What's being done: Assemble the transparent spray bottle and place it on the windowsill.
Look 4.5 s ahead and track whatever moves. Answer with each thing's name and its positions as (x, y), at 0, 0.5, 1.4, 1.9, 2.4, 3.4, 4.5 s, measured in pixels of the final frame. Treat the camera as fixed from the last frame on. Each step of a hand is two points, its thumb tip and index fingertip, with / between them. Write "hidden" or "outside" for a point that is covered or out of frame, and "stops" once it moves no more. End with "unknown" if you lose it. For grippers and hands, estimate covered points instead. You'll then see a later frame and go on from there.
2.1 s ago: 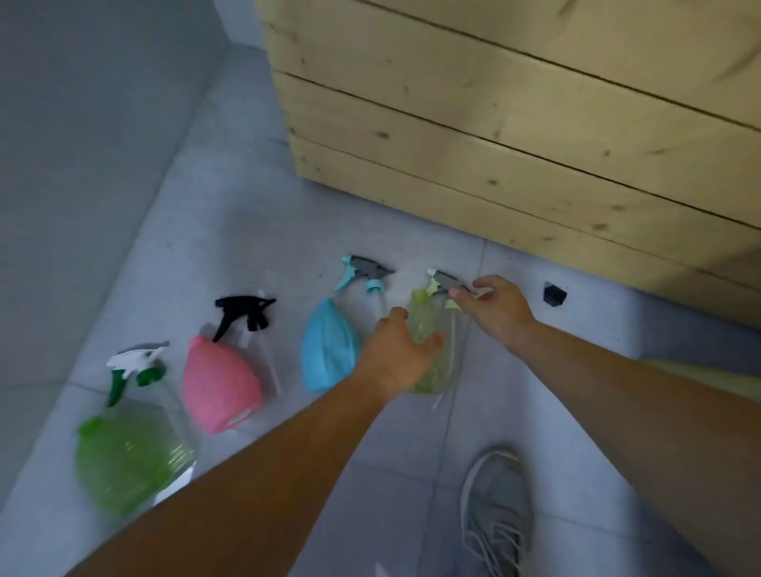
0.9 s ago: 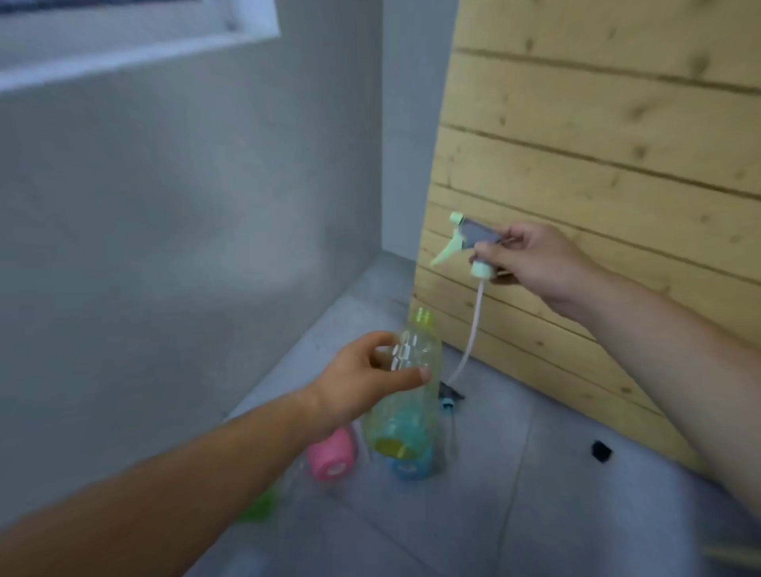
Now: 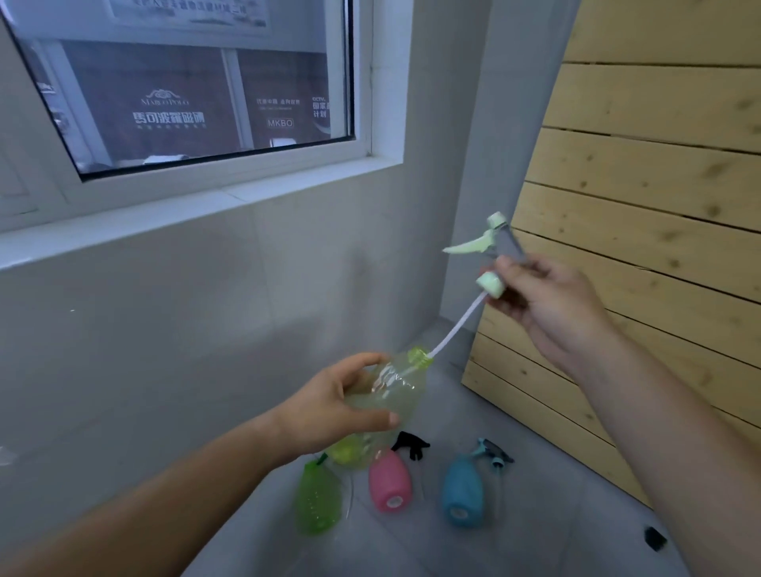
transparent yellowish bottle: (380, 407) (418, 410) (419, 417) (422, 411) (428, 402) (405, 359) (343, 125)
pale green and grey spray head: (502, 244) (460, 292) (463, 301) (467, 295) (466, 287) (410, 247) (334, 44)
left hand: (398, 424)/(399, 369) (437, 394)/(441, 366) (444, 396)/(451, 368) (446, 392)/(445, 361) (453, 388)/(446, 358) (407, 324)/(404, 328) (347, 119)/(330, 116)
right hand: (492, 268)/(487, 269) (453, 325)/(444, 305) (445, 323)/(442, 314) (448, 319)/(443, 307) (451, 313)/(445, 308) (432, 310)/(424, 292) (349, 128)/(360, 117)

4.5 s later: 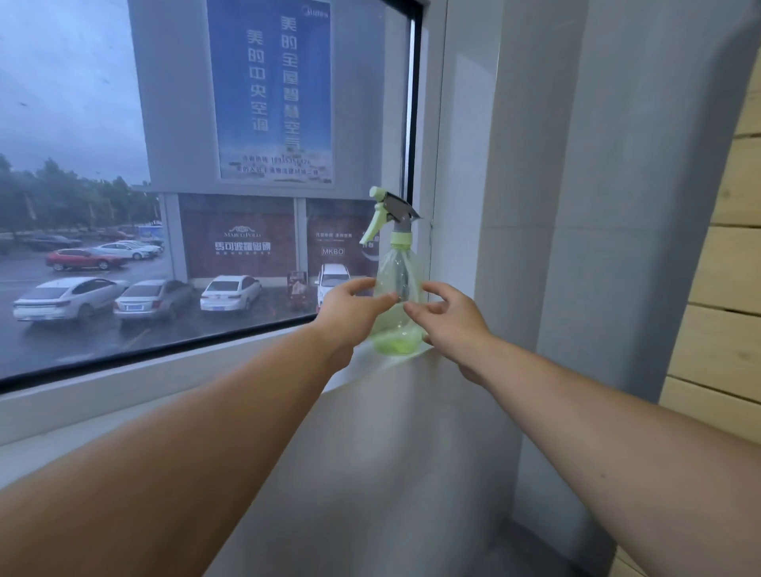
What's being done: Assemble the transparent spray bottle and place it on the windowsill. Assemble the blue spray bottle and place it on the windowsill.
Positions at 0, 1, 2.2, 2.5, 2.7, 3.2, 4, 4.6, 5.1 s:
pale green and grey spray head: (394, 209) (413, 246) stops
left hand: (403, 293)/(380, 283) (436, 434)/(408, 437) outside outside outside outside unknown
right hand: (404, 303)/(419, 285) (492, 469)/(496, 455) outside outside outside outside outside outside outside

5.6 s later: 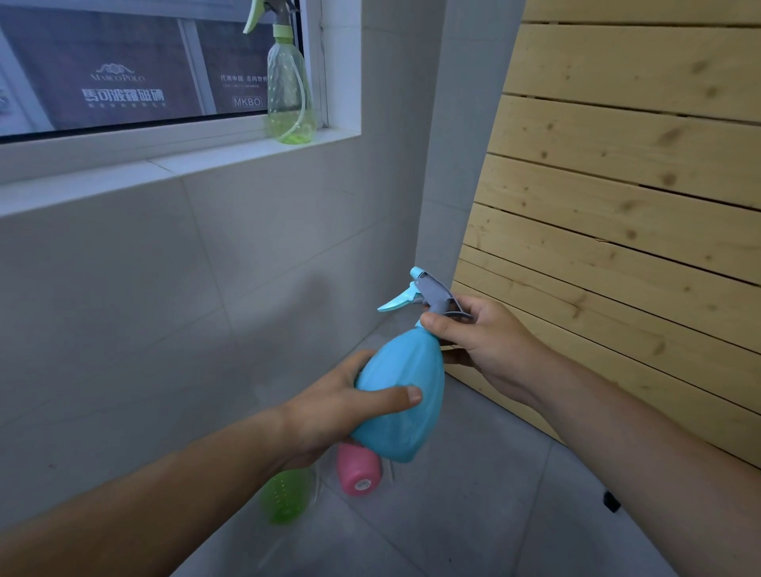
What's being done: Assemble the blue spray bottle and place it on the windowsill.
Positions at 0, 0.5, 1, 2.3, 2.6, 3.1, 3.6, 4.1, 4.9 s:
blue bottle: (402, 395) (412, 395) (416, 398) (405, 394) (401, 388) (401, 391) (400, 382) (358, 301) (227, 106)
blue and grey spray head: (430, 293) (426, 292) (418, 294) (413, 273) (414, 269) (421, 271) (427, 273) (349, 189) (202, 10)
left hand: (421, 399)/(410, 363) (424, 403)/(414, 373) (422, 393)/(425, 366) (406, 362)/(422, 366) (411, 360)/(416, 361) (417, 363)/(418, 361) (423, 360)/(405, 347) (340, 284)/(345, 273) (231, 91)/(205, 85)
right hand: (422, 319)/(418, 312) (419, 312)/(417, 308) (413, 314)/(412, 312) (419, 302)/(407, 300) (419, 297)/(405, 293) (428, 283)/(410, 289) (426, 283)/(412, 290) (365, 269)/(359, 248) (239, 88)/(241, 85)

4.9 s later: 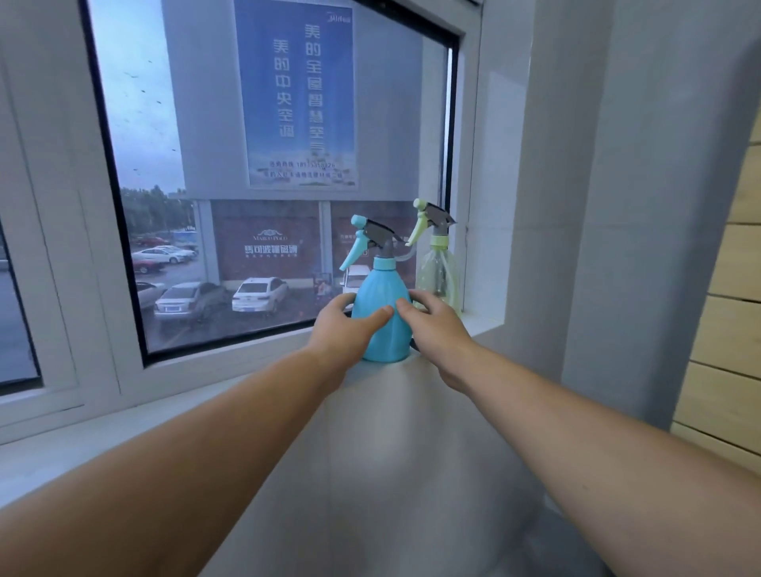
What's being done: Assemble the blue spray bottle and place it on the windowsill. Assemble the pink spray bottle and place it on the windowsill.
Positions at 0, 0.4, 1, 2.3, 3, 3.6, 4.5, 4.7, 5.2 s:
left hand: (391, 304)/(364, 293) (391, 305)/(363, 293) (383, 307)/(338, 299) outside outside outside outside outside outside
right hand: (399, 299)/(398, 292) (401, 300)/(399, 289) (447, 324)/(444, 320) outside outside outside outside outside outside

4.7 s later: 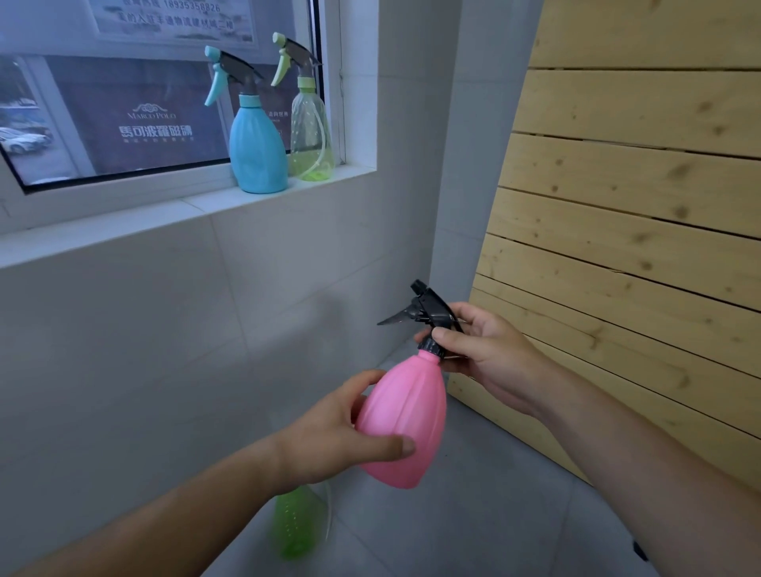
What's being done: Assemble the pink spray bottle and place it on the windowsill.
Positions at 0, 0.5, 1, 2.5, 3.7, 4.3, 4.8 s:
pink bottle: (404, 420) (400, 414) (399, 422) (404, 423) (399, 436) (391, 431) (388, 427)
black spray head: (432, 308) (430, 311) (411, 318) (407, 322) (401, 315) (393, 316) (386, 307)
left hand: (404, 449)/(401, 383) (416, 428)/(407, 384) (417, 429)/(401, 390) (417, 421)/(407, 396) (414, 402)/(421, 411) (408, 392)/(411, 382) (395, 400)/(404, 385)
right hand: (434, 332)/(424, 318) (429, 337)/(421, 321) (415, 337)/(410, 329) (413, 333)/(410, 333) (413, 325)/(396, 329) (404, 322)/(391, 333) (401, 339)/(386, 342)

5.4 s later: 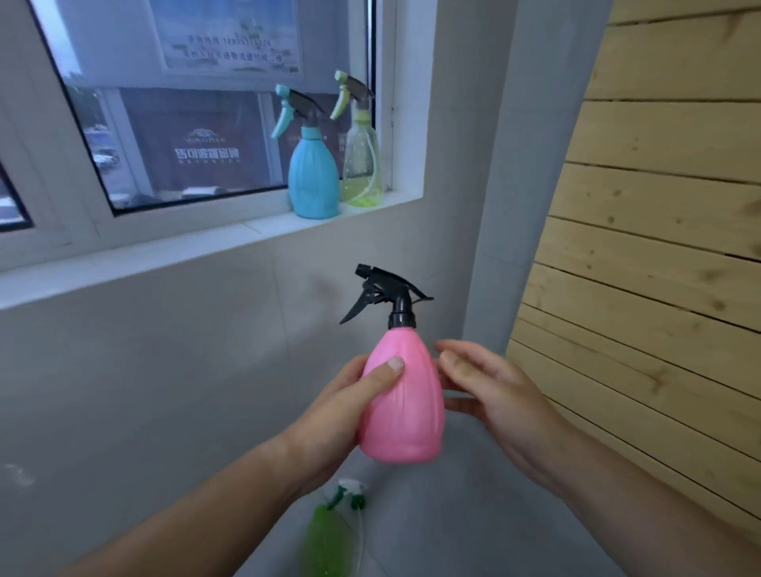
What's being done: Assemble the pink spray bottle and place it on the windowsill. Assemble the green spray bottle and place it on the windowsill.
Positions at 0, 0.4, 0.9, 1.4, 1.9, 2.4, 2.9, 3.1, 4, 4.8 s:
pink bottle: (402, 396) (290, 245) (251, 196) stops
black spray head: (388, 288) (258, 131) (220, 101) stops
green ribbed bottle: (327, 544) (327, 544) (327, 544) (327, 544) (327, 544) (327, 544) (327, 544) (328, 551) (370, 452) (409, 458)
white and green spray head: (350, 490) (350, 490) (350, 490) (350, 490) (350, 490) (350, 490) (350, 490) (347, 484) (422, 365) (556, 289)
left hand: (403, 368)/(401, 361) (274, 241)/(269, 216) (240, 183)/(222, 176) (240, 180)/(228, 177) (233, 194)/(199, 181) (317, 409)/(308, 407) (333, 516)/(303, 524) (339, 523)/(318, 536) (384, 449)/(368, 431) (425, 493)/(417, 420)
right hand: (439, 358)/(427, 347) (291, 225)/(292, 193) (250, 171)/(257, 159) (252, 183)/(264, 160) (284, 205)/(301, 190) (350, 396)/(353, 397) (349, 482)/(359, 479) (344, 487)/(361, 478) (416, 375)/(426, 369) (547, 307)/(555, 294)

